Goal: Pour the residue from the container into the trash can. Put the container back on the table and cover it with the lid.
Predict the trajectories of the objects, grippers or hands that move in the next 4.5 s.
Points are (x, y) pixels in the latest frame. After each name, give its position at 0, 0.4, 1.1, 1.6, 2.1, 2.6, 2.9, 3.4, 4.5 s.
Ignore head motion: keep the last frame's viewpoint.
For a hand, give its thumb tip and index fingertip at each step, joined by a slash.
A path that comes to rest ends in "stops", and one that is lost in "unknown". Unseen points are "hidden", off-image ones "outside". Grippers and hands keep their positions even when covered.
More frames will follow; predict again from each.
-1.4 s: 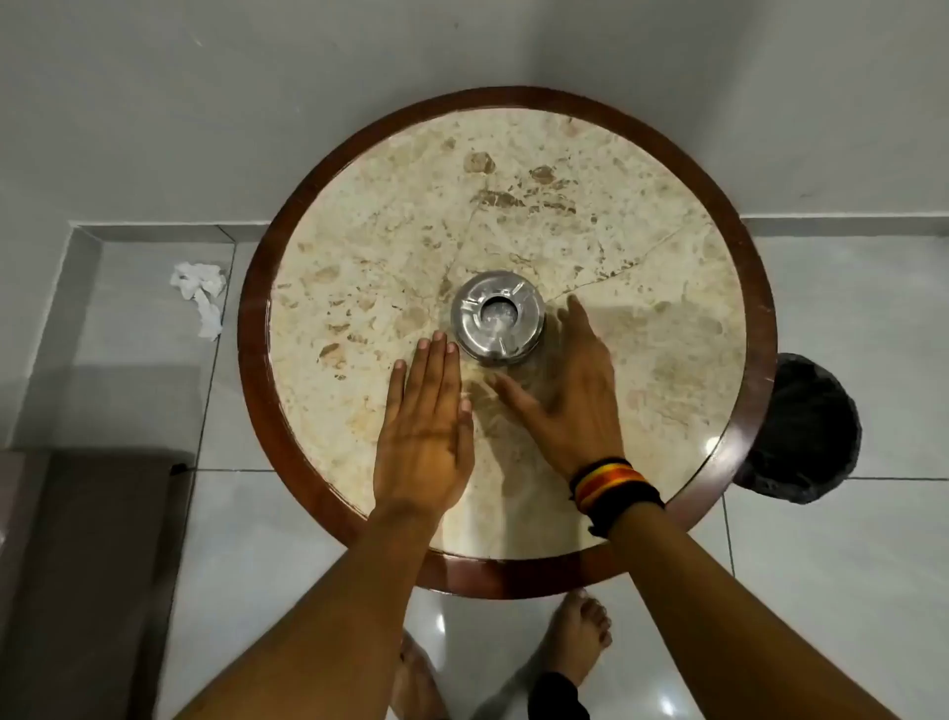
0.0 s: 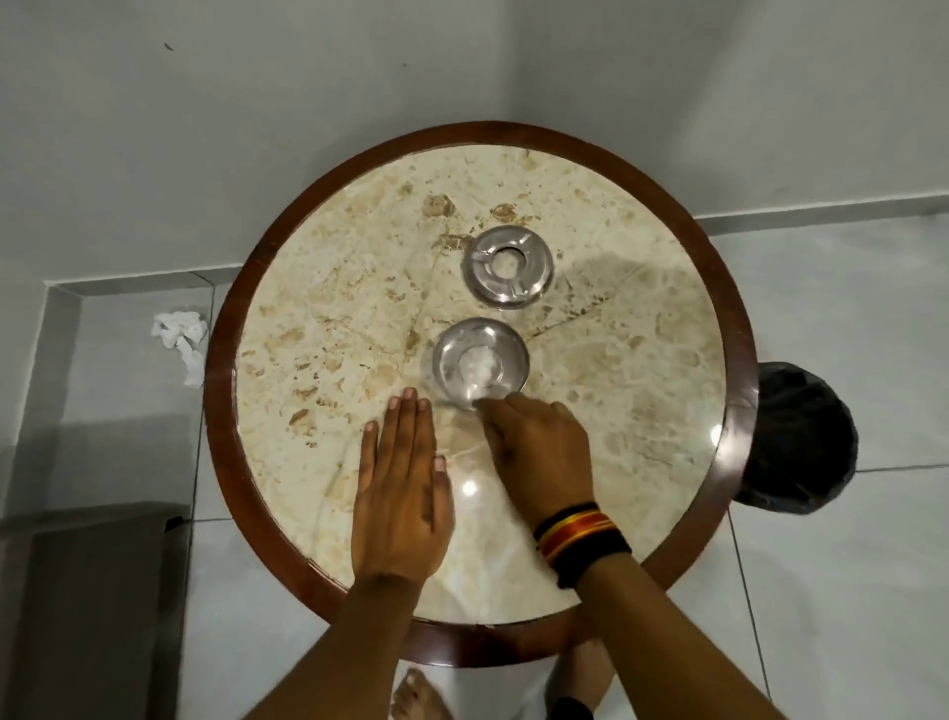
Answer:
steel ashtray lid with center hole: (509, 266) (509, 266) (509, 266) (509, 266) (509, 266) (505, 265) (500, 276) (501, 286) (491, 386)
round steel ashtray bowl: (480, 362) (852, 360) (801, 448) (851, 403) (503, 392) (495, 393) stops
left hand: (433, 460)/(419, 404) (459, 464)/(460, 403) (504, 450)/(521, 392) (490, 440)/(502, 382) (423, 442)/(401, 388) (423, 437)/(400, 383) stops
right hand: (489, 421)/(481, 413) (856, 400)/(841, 396) (804, 460)/(797, 474) (861, 427)/(843, 431) (530, 445)/(532, 439) (482, 294)/(524, 233) (468, 309)/(510, 227) (448, 311)/(516, 242) (446, 430)/(489, 317)

